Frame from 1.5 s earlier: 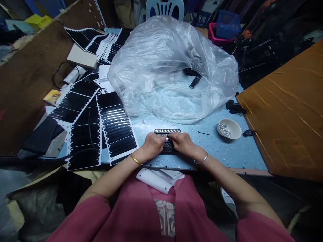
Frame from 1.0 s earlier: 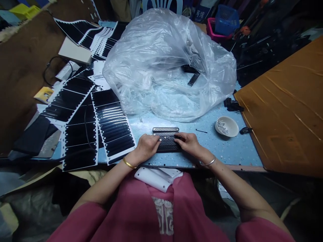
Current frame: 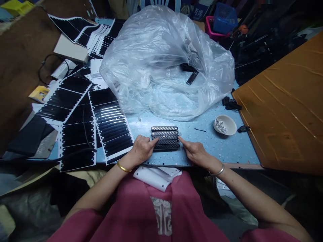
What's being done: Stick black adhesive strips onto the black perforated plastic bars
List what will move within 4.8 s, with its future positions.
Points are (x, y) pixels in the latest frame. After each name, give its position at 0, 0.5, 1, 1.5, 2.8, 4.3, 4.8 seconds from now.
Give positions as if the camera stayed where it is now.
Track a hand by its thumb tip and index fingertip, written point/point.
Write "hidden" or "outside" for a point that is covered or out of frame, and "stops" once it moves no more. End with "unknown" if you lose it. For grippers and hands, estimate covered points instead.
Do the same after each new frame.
left hand: (153, 143)/(158, 139) (148, 144)/(155, 139) (143, 145)/(154, 139) (141, 143)/(153, 139) (146, 145)/(155, 140) (159, 144)/(157, 146) (165, 137)/(164, 139)
right hand: (188, 148)/(178, 138) (187, 147)/(177, 138) (187, 147)/(177, 138) (187, 148)/(176, 136) (186, 148)/(177, 138) (171, 143)/(169, 139) (174, 143)/(171, 144)

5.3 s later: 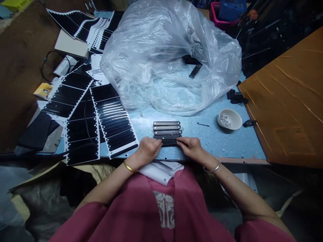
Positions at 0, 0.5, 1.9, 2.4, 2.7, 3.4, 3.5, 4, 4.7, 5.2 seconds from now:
left hand: (161, 144)/(159, 147) (159, 144)/(159, 144) (154, 140)/(162, 137) (155, 140)/(162, 137) (149, 139)/(156, 136) (156, 136)/(158, 137) (155, 136)/(158, 138) (154, 137)/(159, 136) (144, 142)/(154, 138) (148, 149)/(159, 142)
right hand: (178, 142)/(174, 140) (180, 142)/(178, 145) (190, 145)/(180, 137) (193, 144)/(180, 137) (192, 145)/(179, 138) (190, 144)/(179, 138) (190, 145)/(179, 138) (191, 145)/(179, 138) (190, 145)/(179, 138) (189, 148)/(179, 141)

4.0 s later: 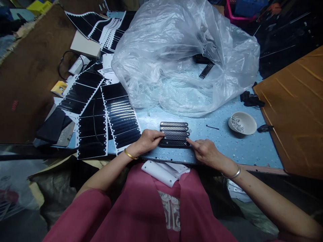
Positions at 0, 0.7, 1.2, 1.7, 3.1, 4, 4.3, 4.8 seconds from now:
left hand: (161, 137)/(166, 136) (150, 141)/(161, 138) (154, 149)/(165, 142) (157, 150)/(168, 144) (156, 150)/(168, 145) (148, 149)/(162, 143) (147, 143)/(163, 142) (147, 150)/(163, 143)
right hand: (198, 148)/(186, 140) (197, 148)/(186, 140) (196, 151)/(186, 143) (199, 153)/(188, 144) (204, 156)/(187, 144) (199, 158)/(186, 145) stops

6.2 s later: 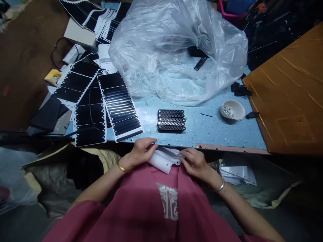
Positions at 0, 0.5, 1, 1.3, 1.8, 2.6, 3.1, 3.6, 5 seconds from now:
white backing sheet: (169, 155) (170, 159) (185, 161) (181, 156) (168, 162) (171, 157) (173, 154) stops
black adhesive strip: hidden hidden (190, 145) (187, 146) (168, 153) (169, 143) (169, 138) (170, 139) (166, 131)
left hand: (156, 145)/(159, 141) (165, 159)/(165, 161) (169, 153)/(170, 148) (171, 154)/(169, 155) (170, 158)/(168, 161) (155, 154)/(154, 157) (164, 136)/(162, 141) (163, 136)/(162, 136) (159, 134)/(160, 130)
right hand: (182, 156)/(178, 154) (177, 174)/(171, 171) (202, 160)/(198, 151) (193, 158)/(193, 153) (170, 161)/(167, 156) (194, 137)/(192, 139) (172, 145)/(172, 137) (179, 141)/(176, 139) (174, 134)/(171, 131)

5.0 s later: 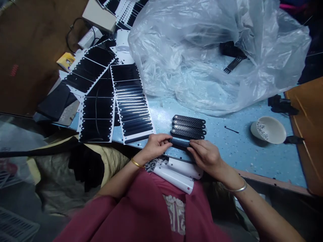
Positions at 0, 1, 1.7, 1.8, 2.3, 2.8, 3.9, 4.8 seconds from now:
black adhesive strip: (181, 143) (180, 143) (180, 143) (179, 143) (185, 144) (189, 145) (185, 144) (185, 144)
left hand: (172, 144)/(174, 139) (173, 139)/(174, 139) (174, 139)/(174, 139) (174, 139)/(174, 139) (174, 140)/(174, 139) (184, 151)/(184, 146) (202, 150)/(203, 144) (200, 149)/(202, 146)
right hand: (190, 149)/(188, 145) (189, 147)/(186, 144) (190, 149)/(187, 143) (191, 149)/(187, 143) (218, 151)/(215, 144) (210, 153)/(210, 150) (226, 147)/(222, 148) (211, 146)/(206, 148)

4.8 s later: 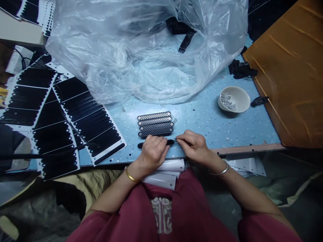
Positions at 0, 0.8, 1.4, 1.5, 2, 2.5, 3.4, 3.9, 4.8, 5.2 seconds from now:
left hand: (168, 146)/(170, 142) (168, 146)/(170, 142) (167, 146)/(169, 144) (167, 146)/(168, 144) (166, 146)/(168, 143) (162, 150)/(163, 144) (164, 149)/(168, 144) (164, 150)/(169, 143) (164, 151)/(169, 147) (163, 150)/(169, 148)
right hand: (179, 139)/(174, 142) (177, 141)/(173, 144) (179, 147)/(176, 153) (179, 147)/(177, 154) (177, 145)/(174, 150) (181, 145)/(176, 141) (174, 150)/(166, 147) (173, 151)/(169, 145) (172, 151)/(169, 151) (172, 140)/(174, 146)

